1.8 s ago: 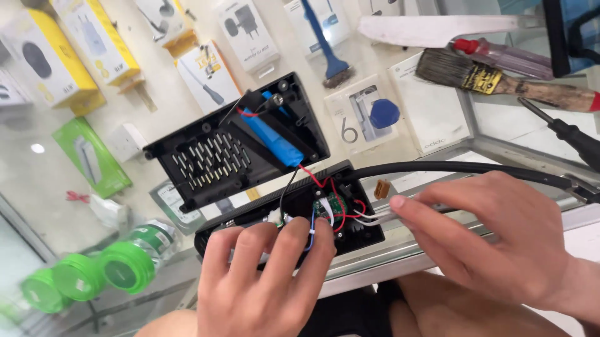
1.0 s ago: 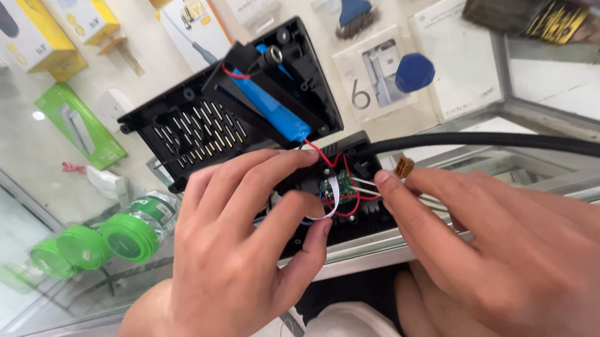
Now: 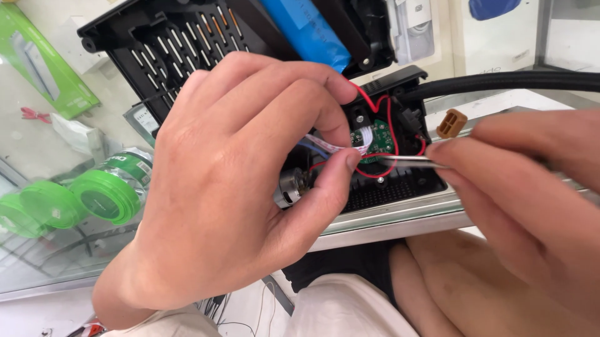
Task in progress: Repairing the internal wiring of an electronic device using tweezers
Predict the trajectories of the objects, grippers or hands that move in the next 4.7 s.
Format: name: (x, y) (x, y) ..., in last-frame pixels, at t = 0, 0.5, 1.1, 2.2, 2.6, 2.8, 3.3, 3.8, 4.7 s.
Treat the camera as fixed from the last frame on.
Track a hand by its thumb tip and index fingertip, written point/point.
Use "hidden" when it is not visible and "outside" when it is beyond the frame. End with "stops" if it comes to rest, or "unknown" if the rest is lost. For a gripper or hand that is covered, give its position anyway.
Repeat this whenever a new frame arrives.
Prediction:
metal tweezers: (470, 183) (458, 201) (433, 143) (381, 209) (437, 224) (492, 217) outside (586, 212) (532, 272)
white ribbon cable: (345, 151) (339, 141) (325, 137) hidden hidden hidden (338, 147) hidden hidden
left hand: (341, 137)/(338, 147) (314, 127)/(307, 136) (301, 125)/(294, 133) (307, 134)/(298, 141) (314, 133)/(302, 141) (318, 138)/(306, 146) (329, 150)/(314, 153) (314, 154)/(316, 156) (335, 141)/(323, 143)

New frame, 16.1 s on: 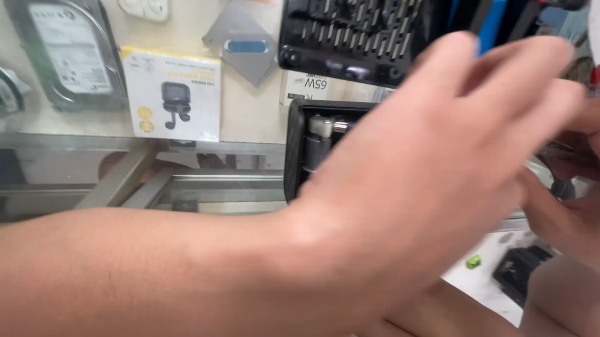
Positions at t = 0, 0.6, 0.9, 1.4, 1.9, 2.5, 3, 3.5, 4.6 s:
metal tweezers: hidden (484, 194) (493, 195) (516, 171) (505, 170) (512, 169) (509, 176) (515, 172) (556, 221)
left hand: (470, 179)/(454, 154) (454, 142)/(426, 169) (477, 131)/(446, 160) (453, 133)/(447, 173) (460, 145)/(455, 163) (453, 147)/(453, 165) (492, 259)/(473, 253) (409, 255)/(395, 242) unknown
right hand: (508, 172)/(523, 124) (444, 170)/(446, 161) (456, 172)/(462, 162) (498, 150)/(505, 144) (489, 147)/(493, 143) (496, 149)/(497, 139) (497, 150)/(498, 144) (508, 146)/(507, 138) (547, 209)/(569, 201)

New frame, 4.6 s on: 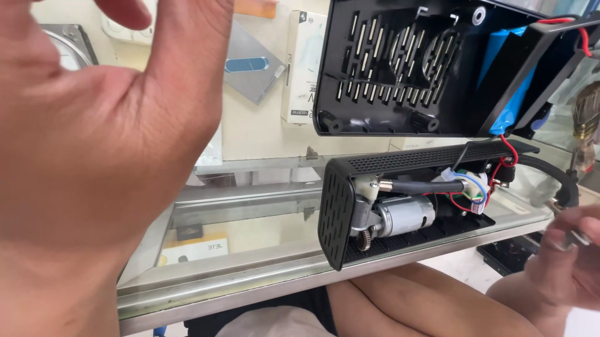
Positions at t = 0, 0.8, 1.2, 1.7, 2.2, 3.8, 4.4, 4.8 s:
metal tweezers: (574, 240) (565, 250) (580, 236) (570, 260) (512, 223) (559, 262) (546, 233) (535, 223)
white ribbon cable: (480, 195) (480, 195) (480, 195) (499, 202) (505, 189) (506, 186) (502, 181) (501, 182)
right hand: (564, 227)/(586, 221) (556, 217)/(541, 207) (564, 216)/(567, 209) (545, 224)/(543, 208) (523, 184)/(506, 195) (535, 243)/(528, 245) (533, 226)/(523, 213) (538, 226)/(528, 217)

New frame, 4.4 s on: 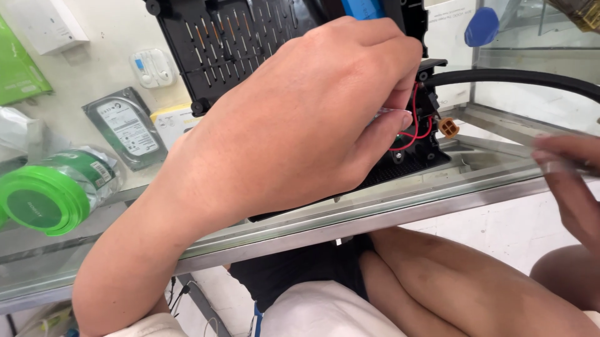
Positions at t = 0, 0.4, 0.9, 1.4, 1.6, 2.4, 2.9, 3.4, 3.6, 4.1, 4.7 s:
metal tweezers: (567, 167) (530, 156) (467, 133) (463, 139) (463, 134) outside (589, 175) (543, 144) (542, 147) (530, 163) (472, 192)
white ribbon cable: (394, 111) (393, 113) hidden hidden hidden hidden (388, 116) (416, 138) (423, 130) (423, 113) (419, 111)
left hand: (395, 110)/(382, 114) (395, 108)/(379, 118) (386, 107)/(373, 109) (378, 103)/(369, 108) (383, 105)/(368, 108) (392, 106)/(378, 105) (396, 112)/(391, 119) (404, 124)/(404, 139) (424, 119)/(417, 122) (431, 100)/(418, 106) (427, 104)/(412, 103)
right hand: (544, 161)/(531, 146) (531, 158)/(522, 149) (417, 120)/(443, 145) (413, 110)/(420, 127) (407, 115)/(441, 140) (596, 137)/(593, 159) (541, 134)/(552, 152) (541, 136)/(533, 120) (521, 151)/(517, 117) (509, 168)/(482, 144) (464, 156)/(418, 137)

